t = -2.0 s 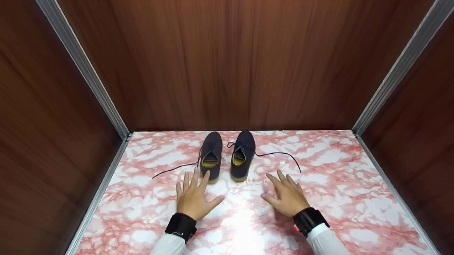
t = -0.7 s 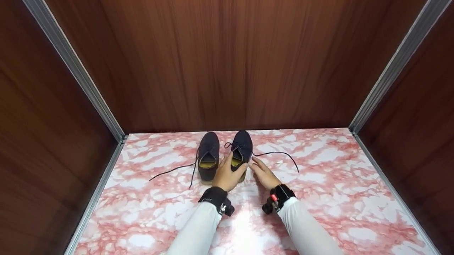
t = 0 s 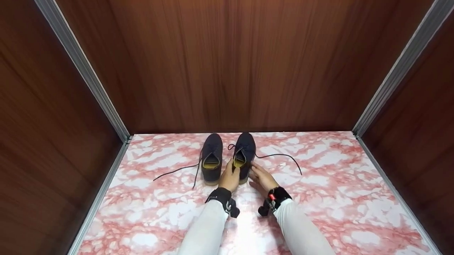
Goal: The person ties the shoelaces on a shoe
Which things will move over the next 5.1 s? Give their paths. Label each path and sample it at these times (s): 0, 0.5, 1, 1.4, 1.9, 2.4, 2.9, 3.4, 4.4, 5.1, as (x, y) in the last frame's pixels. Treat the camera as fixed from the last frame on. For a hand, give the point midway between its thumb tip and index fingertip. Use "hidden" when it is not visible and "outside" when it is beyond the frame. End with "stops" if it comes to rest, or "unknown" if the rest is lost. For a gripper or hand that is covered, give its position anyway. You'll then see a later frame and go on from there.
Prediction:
navy shoe with yellow insole: (243, 157) (243, 157) (243, 164) (242, 176) (247, 188) (248, 191) (248, 192) (248, 194) stops
dark shoelace: (254, 154) (252, 154) (252, 159) (251, 169) (256, 179) (257, 182) (257, 182) (257, 184) stops
left hand: (238, 160) (238, 162) (240, 171) (246, 190) (250, 205) (250, 208) (249, 208) (246, 204) (240, 183) (240, 183)
right hand: (255, 163) (252, 166) (253, 174) (256, 184) (259, 199) (260, 203) (261, 203) (263, 206) (265, 184) (264, 186)

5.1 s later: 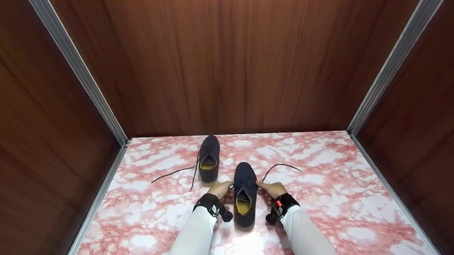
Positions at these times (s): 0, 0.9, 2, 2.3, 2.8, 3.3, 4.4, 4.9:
left hand: (237, 183) (235, 185) (234, 185) (234, 186) (233, 182) (229, 167) (238, 167) (250, 154)
right hand: (260, 186) (265, 190) (269, 190) (268, 189) (269, 180) (269, 169) (277, 161) (280, 158)

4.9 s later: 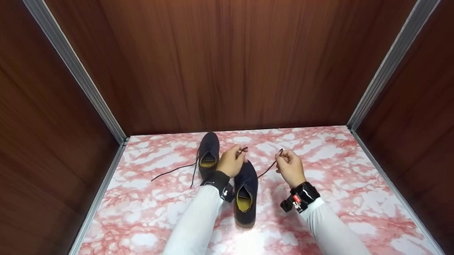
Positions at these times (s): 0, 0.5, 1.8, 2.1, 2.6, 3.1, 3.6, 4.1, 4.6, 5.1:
left hand: (249, 150) (240, 166) (253, 175) (251, 174) (251, 172) (249, 171) (247, 167) (244, 164) (242, 166) (242, 167)
right hand: (280, 154) (279, 154) (248, 145) (264, 151) (261, 175) (259, 177) (262, 175) (266, 175) stops

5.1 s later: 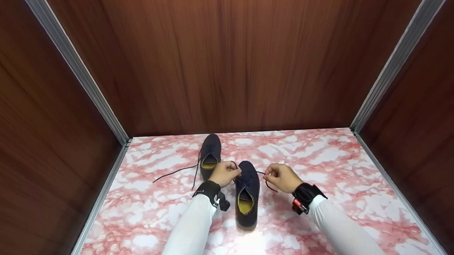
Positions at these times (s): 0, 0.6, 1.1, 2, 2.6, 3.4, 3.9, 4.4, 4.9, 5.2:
right hand: (268, 175) (259, 168) (256, 164) (250, 172) (253, 178) (264, 176) (259, 182) (264, 182) (270, 177) (274, 176)

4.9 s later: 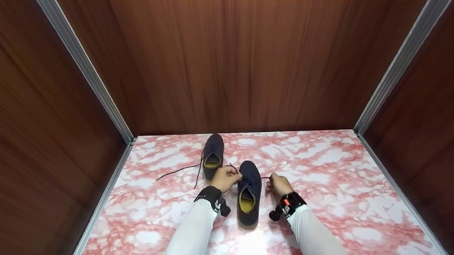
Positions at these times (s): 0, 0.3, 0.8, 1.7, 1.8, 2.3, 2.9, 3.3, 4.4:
left hand: (244, 175) (244, 174) (244, 175) (242, 175) (242, 175) (244, 170) (245, 165) (245, 164) (240, 168)
right hand: (272, 177) (276, 176) (276, 174) (281, 170) (284, 169) (274, 162) (272, 161) (274, 164) (286, 164)

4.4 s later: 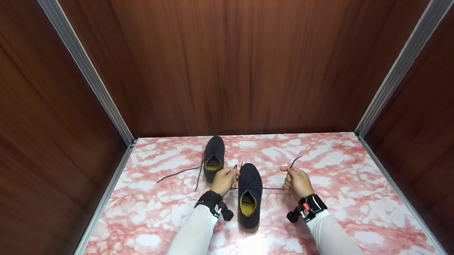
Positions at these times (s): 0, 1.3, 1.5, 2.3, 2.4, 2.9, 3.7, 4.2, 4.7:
dark shoelace: (255, 188) (255, 187) (255, 187) (254, 185) (254, 186) (254, 186) (253, 184) (247, 182) (243, 183)
right hand: (287, 166) (284, 164) (284, 164) (281, 162) (280, 162) (277, 161) (260, 159) (253, 166) (249, 181)

